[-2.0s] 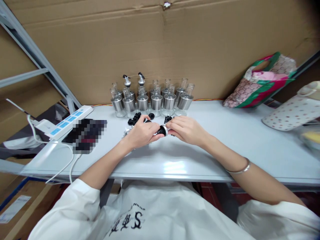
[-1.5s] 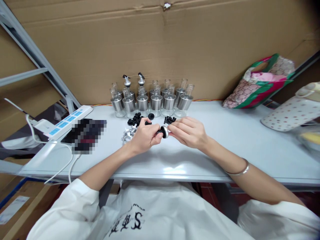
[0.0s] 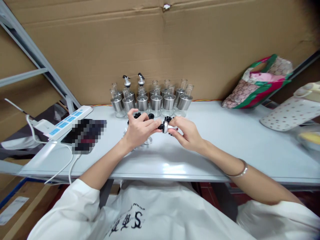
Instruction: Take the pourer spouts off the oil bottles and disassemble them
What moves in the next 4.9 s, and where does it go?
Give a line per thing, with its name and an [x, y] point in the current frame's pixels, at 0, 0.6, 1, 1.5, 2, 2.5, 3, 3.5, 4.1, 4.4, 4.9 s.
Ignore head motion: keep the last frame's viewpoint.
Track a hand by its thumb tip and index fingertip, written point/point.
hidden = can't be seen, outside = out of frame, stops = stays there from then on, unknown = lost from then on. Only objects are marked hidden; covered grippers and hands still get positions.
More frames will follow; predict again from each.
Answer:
silver pourer spout body: [167, 127] [169, 128] [169, 131] [175, 125] [167, 129] [166, 131] [166, 130] [167, 133] [162, 132] [160, 134] [154, 136]
black ribbed stopper: [162, 127] [164, 128] [163, 131] [169, 123] [162, 129] [161, 130] [160, 129] [125, 101] [139, 118] [140, 120] hidden
pile of silver spout bodies: [136, 139] [136, 139] [136, 139] [136, 139] [136, 139] [136, 139] [136, 139] [136, 139] [136, 139] [136, 139] [142, 137]
left hand: [161, 130]/[159, 124] [162, 130]/[160, 127] [160, 131]/[159, 133] [160, 130]/[161, 123] [160, 132]/[160, 126] [158, 130]/[159, 126] [157, 129]/[157, 127] [124, 102]/[125, 105] [138, 116]/[142, 115] [138, 118]/[142, 118] [142, 139]/[140, 122]
right hand: [169, 131]/[170, 132] [172, 128]/[172, 129] [172, 128]/[171, 132] [175, 128]/[177, 127] [168, 128]/[176, 137] [167, 133]/[171, 140] [165, 133]/[166, 136] [170, 135]/[167, 134] [168, 134]/[164, 133] [166, 134]/[159, 132] [159, 144]/[156, 141]

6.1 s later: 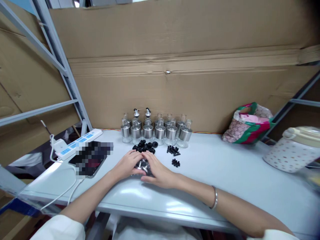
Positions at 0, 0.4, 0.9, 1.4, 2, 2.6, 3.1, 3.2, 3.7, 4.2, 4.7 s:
glass oil bottle with steel sleeve: [148, 125] [148, 125] [148, 125] [162, 83] [172, 165] [168, 172] [167, 184] [165, 184] [166, 191] [167, 192] [169, 195]
silver pourer spout with black stopper: [148, 113] [148, 113] [148, 112] [183, 64] [172, 131] [167, 139] [163, 147] [163, 146] [167, 151] [173, 153] [167, 151]
left hand: [147, 176]/[146, 159] [147, 173]/[144, 157] [177, 206]/[179, 201] [184, 221]/[191, 184] [173, 221]/[190, 185] [171, 185]/[180, 183] [165, 207]/[180, 197] [159, 208]/[178, 199] [159, 218]/[180, 207] [156, 215]/[179, 212] [159, 226]/[182, 213]
right hand: [142, 181]/[141, 153] [144, 154]/[144, 135] [146, 112]/[149, 112] [191, 54]/[169, 57] [170, 119]/[171, 128] [165, 131]/[166, 137] [153, 154]/[162, 146] [154, 154]/[162, 146] [157, 154]/[165, 150] [163, 155]/[173, 151] [160, 154]/[166, 150]

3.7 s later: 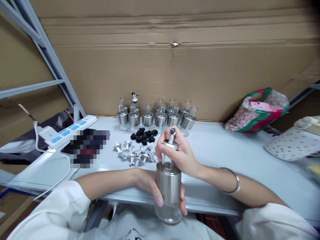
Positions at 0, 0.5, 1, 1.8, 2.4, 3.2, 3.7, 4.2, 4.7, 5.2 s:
glass oil bottle with steel sleeve: [169, 185] [169, 187] [172, 191] [173, 181] [172, 177] [155, 106] [153, 111] [151, 114] [150, 116] [148, 116]
silver pourer spout with black stopper: [171, 143] [179, 146] [173, 143] [183, 135] [184, 142] [166, 82] [162, 90] [158, 95] [153, 102] [150, 107]
left hand: [160, 212]/[182, 200] [156, 209]/[180, 203] [159, 218]/[184, 206] [167, 209]/[185, 193] [167, 207]/[188, 186] [173, 199]/[191, 191] [162, 144]/[160, 146] [139, 132]/[147, 130] [138, 130]/[141, 133] [138, 134]/[140, 135]
right hand: [159, 146]/[169, 141] [167, 148]/[180, 144] [164, 147]/[170, 142] [167, 147]/[174, 136] [170, 154]/[175, 139] [158, 88]/[161, 78] [155, 96]/[156, 85] [154, 99]/[152, 90] [152, 106]/[149, 100] [152, 109]/[147, 104]

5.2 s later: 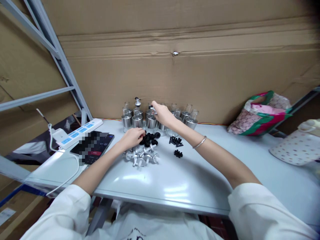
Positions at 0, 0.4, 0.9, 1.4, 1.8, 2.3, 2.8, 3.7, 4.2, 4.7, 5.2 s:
silver pourer spout with black stopper: [153, 111] [152, 111] [153, 111] [153, 111] [155, 130] [153, 134] [156, 130] [151, 133] [154, 131] [158, 133] [159, 132]
left hand: [141, 136]/[144, 137] [147, 138]/[148, 136] [147, 137]/[148, 136] [140, 135]/[146, 131] [141, 137]/[145, 134] [146, 141]/[148, 136] [145, 139]/[146, 138] [136, 133]/[138, 134] [135, 135]/[140, 138] [142, 137]/[144, 135] [144, 140]/[146, 137]
right hand: [155, 112]/[150, 108] [155, 112]/[150, 109] [156, 111]/[151, 108] [156, 114]/[151, 109] [156, 133]/[151, 130] [155, 137]/[150, 136] [155, 131]/[150, 129] [156, 136]/[148, 134] [154, 132]/[150, 130] [161, 134]/[156, 132] [161, 135]/[157, 132]

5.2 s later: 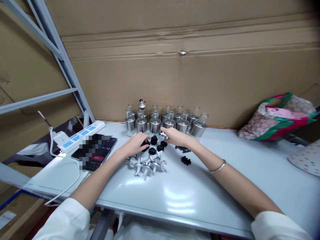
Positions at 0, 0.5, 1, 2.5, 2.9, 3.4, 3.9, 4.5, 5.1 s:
silver pourer spout with black stopper: [163, 135] [164, 137] [162, 137] [174, 156] [176, 156] [175, 158] [174, 165] [172, 165] [175, 173]
small black spout lever: hidden hidden hidden [177, 148] [177, 148] [179, 152] [179, 158] [179, 158] [179, 163]
left hand: [148, 144]/[150, 141] [148, 141]/[149, 140] [145, 139]/[148, 139] [170, 164]/[169, 156] [168, 163]/[176, 154] [163, 161]/[179, 161] [171, 172]/[177, 164] [174, 173]/[176, 162] [179, 183]/[178, 174]
right hand: [166, 139]/[162, 136] [164, 142]/[161, 138] [163, 142]/[160, 138] [169, 161]/[172, 150] [180, 156]/[175, 146] [179, 159]/[176, 148] [180, 161]/[176, 155] [175, 161]/[176, 157] [178, 166]/[175, 163]

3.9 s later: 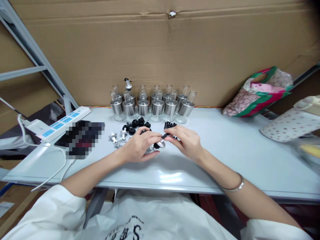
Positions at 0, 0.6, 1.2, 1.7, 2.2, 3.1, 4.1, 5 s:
silver pourer spout with black stopper: [161, 143] [159, 143] [162, 150] [159, 147] [159, 143] [160, 140] [155, 141] [157, 142]
small black spout lever: [165, 136] [165, 136] [165, 141] [163, 137] [169, 126] [174, 131] hidden hidden
left hand: [158, 150]/[162, 142] [160, 150]/[162, 141] [165, 158]/[164, 151] [161, 155]/[161, 148] [159, 153]/[159, 147] [153, 144]/[163, 143] [156, 149]/[157, 137] [152, 142]/[156, 142]
right hand: [165, 138]/[162, 134] [161, 139]/[162, 136] [164, 144]/[162, 141] [162, 144]/[160, 135] [170, 127]/[166, 130] [178, 129]/[176, 129] [167, 142]/[164, 141] [166, 134]/[173, 144]

